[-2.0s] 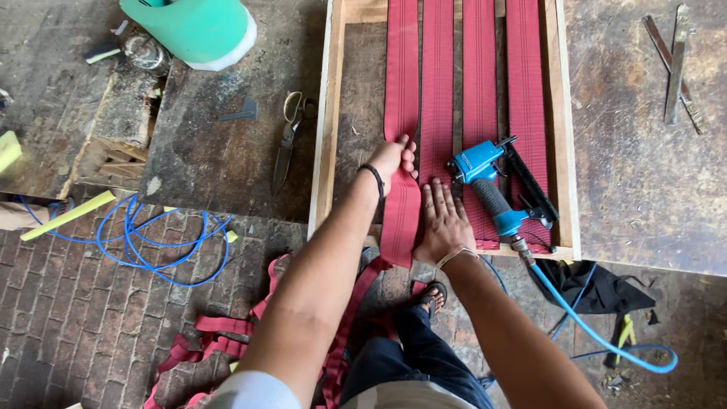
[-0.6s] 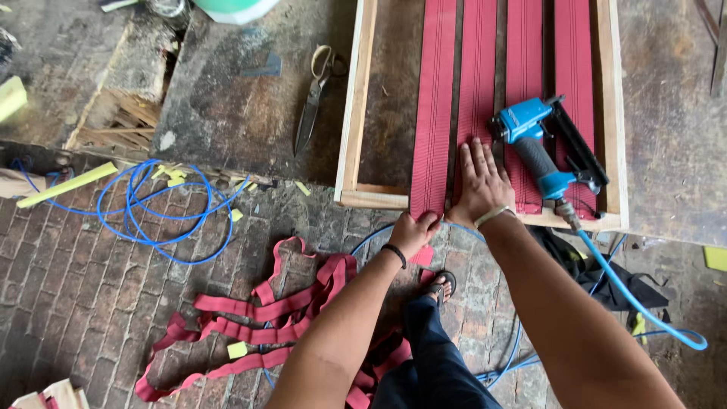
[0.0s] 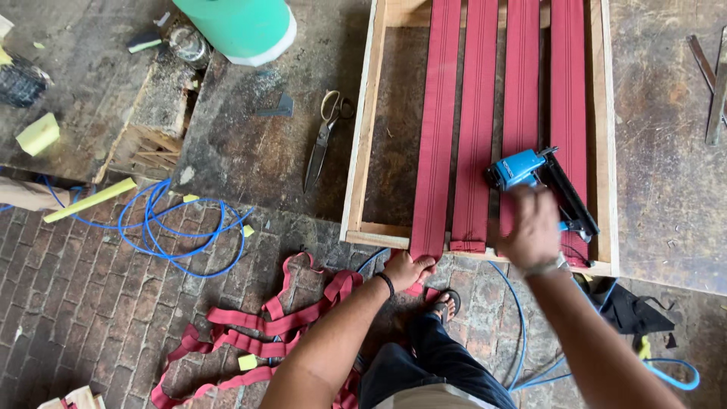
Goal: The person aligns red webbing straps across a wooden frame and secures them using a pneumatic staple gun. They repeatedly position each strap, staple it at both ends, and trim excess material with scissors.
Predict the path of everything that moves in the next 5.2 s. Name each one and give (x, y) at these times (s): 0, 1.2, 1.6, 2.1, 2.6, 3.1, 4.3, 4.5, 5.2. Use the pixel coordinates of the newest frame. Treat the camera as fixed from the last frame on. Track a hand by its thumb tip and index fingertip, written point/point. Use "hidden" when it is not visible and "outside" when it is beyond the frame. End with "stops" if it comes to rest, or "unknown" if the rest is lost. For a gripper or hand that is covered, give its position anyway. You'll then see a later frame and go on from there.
blue pneumatic staple gun: (534, 187) (534, 187) (529, 185) (458, 279) (431, 274) (418, 270) (534, 154) stops
large metal scissors: (323, 136) (323, 136) (323, 136) (323, 136) (323, 136) (323, 136) (323, 136) (323, 136) (327, 152)
red webbing strap: (437, 127) (424, 133) (427, 129) (422, 138) (427, 144) (434, 147) (437, 127) stops
left hand: (432, 261)/(432, 272) (430, 255)/(426, 267) (430, 258)/(428, 267) (428, 260)/(426, 272) (438, 267)/(432, 275) (438, 277)/(430, 286) (360, 255)/(361, 257) (331, 214)/(328, 211) (322, 178)/(324, 182)
right hand: (490, 220)/(510, 184) (440, 245)/(457, 191) (511, 210)/(548, 163) (450, 299)/(460, 302) (429, 294)/(439, 300) (421, 292)/(431, 298) (453, 214)/(449, 177) (420, 229)/(421, 191) (439, 221)/(443, 188)

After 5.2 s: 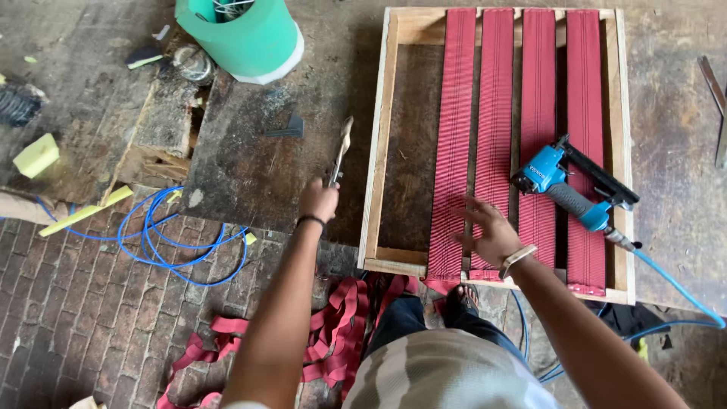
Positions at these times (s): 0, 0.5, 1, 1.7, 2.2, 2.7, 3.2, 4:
large metal scissors: (338, 159) (466, 286) (513, 276) (479, 259) (471, 261) (456, 216) (528, 76) (555, 48)
red webbing strap: (453, 142) (442, 142) (432, 146) (433, 144) (437, 142) (439, 119) stops
red webbing strap: hidden hidden hidden hidden hidden hidden (351, 203) (402, 120)
long loose red webbing: (318, 335) (318, 335) (318, 335) (318, 335) (318, 335) (340, 333) (283, 355) hidden
left hand: (332, 184)/(334, 188) (436, 283)/(434, 276) (403, 263)/(384, 245) (420, 265)/(419, 261) (422, 267)/(420, 265) (401, 271)/(399, 272) (340, 163)/(342, 159) outside
right hand: (453, 232)/(457, 199) (500, 292)/(476, 278) (549, 311)/(555, 305) (499, 283)/(512, 280) (489, 282)/(502, 280) (487, 238)/(491, 239) (529, 107)/(556, 115) outside

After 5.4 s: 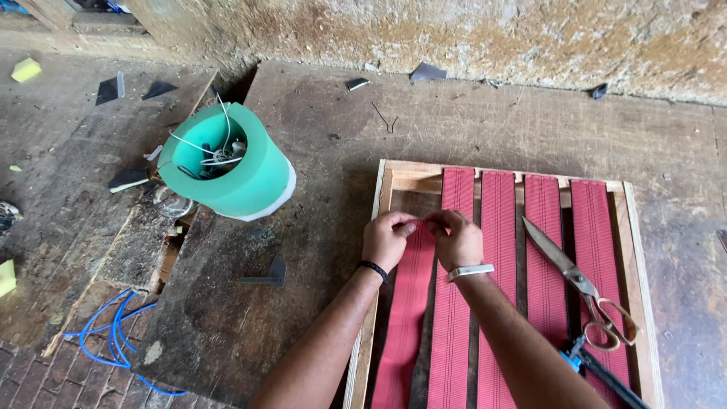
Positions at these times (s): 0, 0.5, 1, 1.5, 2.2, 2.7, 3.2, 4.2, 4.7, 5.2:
blue pneumatic staple gun: (593, 369) (593, 369) (561, 373) (461, 188) (446, 178) (434, 176) (426, 177) (545, 385) stops
red webbing strap: (407, 307) (398, 267) (400, 266) (400, 263) (397, 258) (399, 257) (399, 262) (411, 347) (410, 406) outside
left hand: (416, 224)/(415, 216) (402, 169)/(402, 167) (406, 167)/(410, 167) (407, 173)/(410, 170) (407, 168)/(410, 166) (391, 161)/(392, 153) (384, 170)/(383, 153) (427, 330)/(437, 326) (426, 394)/(441, 404) outside
right hand: (431, 223)/(432, 216) (491, 283)/(495, 278) (544, 365)/(556, 363) (447, 191)/(450, 194) (432, 183)/(433, 189) (417, 181)/(420, 185) (411, 183)/(414, 188) outside outside outside

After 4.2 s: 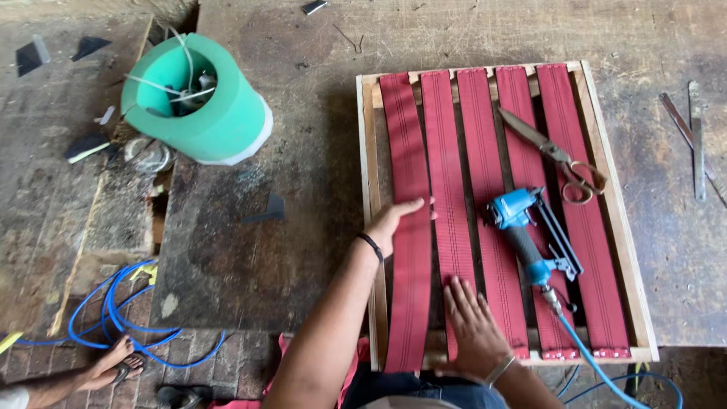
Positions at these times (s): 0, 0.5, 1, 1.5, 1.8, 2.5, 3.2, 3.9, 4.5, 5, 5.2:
blue pneumatic staple gun: (528, 233) (528, 233) (528, 233) (528, 233) (528, 233) (521, 233) outside outside (472, 400) (562, 320) (566, 284)
red webbing strap: (410, 216) (414, 247) (412, 277) (405, 254) (406, 249) (402, 224) (403, 237) (415, 230) (410, 232) (395, 221) (389, 218)
left hand: (421, 204)/(428, 206) (428, 259)/(443, 263) (425, 378)/(436, 394) (420, 367)/(427, 383) (418, 364)/(422, 371) (417, 370)/(420, 374) (417, 375)/(417, 386) (416, 369)/(418, 375) (423, 369)/(427, 375) (416, 376)/(421, 386) (412, 372)/(419, 375)
right hand: (431, 370)/(451, 289) (439, 369)/(450, 307) (438, 371)/(446, 312) (439, 383)/(445, 310) (437, 391)/(448, 317) (509, 278)/(543, 245) outside outside outside (566, 368)/(567, 334) (573, 324)/(570, 299)

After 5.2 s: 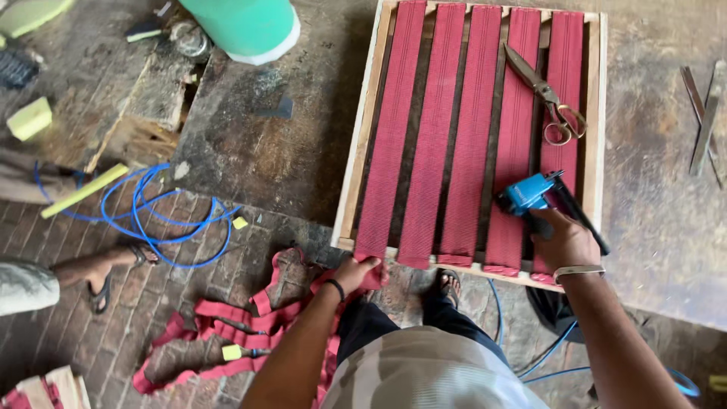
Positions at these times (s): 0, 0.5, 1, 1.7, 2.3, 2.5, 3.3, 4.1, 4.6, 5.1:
blue pneumatic staple gun: (543, 207) (526, 190) (526, 190) (526, 190) (526, 190) (526, 190) (526, 190) (552, 218) (525, 232) (449, 285)
large metal scissors: (545, 93) (525, 94) (434, 236) (395, 250) (379, 250) (380, 252) (256, 131) (315, 128) stops
long loose red webbing: (250, 327) (250, 327) (250, 327) (250, 327) (277, 332) (285, 332) hidden (292, 168) stops
left hand: (379, 260)/(385, 264) (360, 264)/(352, 264) (359, 261)/(356, 263) (361, 258)/(359, 256) (373, 272)/(365, 272) (371, 282)/(360, 282) unknown
right hand: (534, 231)/(537, 208) (532, 134)/(542, 127) (468, 261)/(468, 258) (411, 263)/(432, 267) (398, 270)/(416, 269) (397, 268)/(417, 268) (262, 154)/(287, 147) (491, 212)/(509, 198) (498, 253)/(536, 230) (416, 300)/(425, 304)

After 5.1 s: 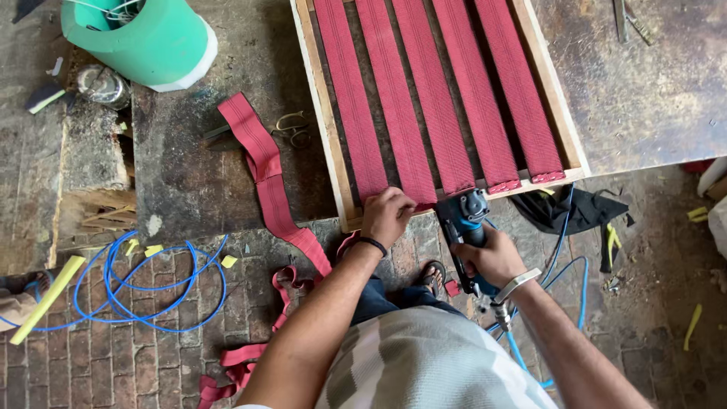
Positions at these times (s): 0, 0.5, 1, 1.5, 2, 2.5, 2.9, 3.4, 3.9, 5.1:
blue pneumatic staple gun: (468, 229) (466, 235) (453, 234) (450, 238) (434, 239) (425, 240) (452, 249) (515, 246) (556, 210) (594, 129)
wooden frame: (434, 89) (434, 89) (434, 89) (434, 89) (434, 89) (434, 89) (434, 89) (483, 79) (539, 84) (431, 63)
left hand: (412, 209)/(411, 206) (405, 214)/(405, 213) (380, 200)/(389, 194) (373, 235)/(366, 226) (368, 222)/(364, 217) (326, 201)/(336, 199) (339, 209)/(339, 189) (440, 237)/(441, 229) (477, 189)/(467, 151) (487, 145)/(464, 134)
right hand: (454, 250)/(464, 250) (440, 251)/(446, 253) (426, 248)/(434, 254) (416, 255)/(426, 260) (398, 256)/(408, 264) (386, 259)/(397, 271) (410, 264)/(420, 273) (493, 248)/(500, 263) (584, 209)/(591, 213) (622, 140)/(636, 104)

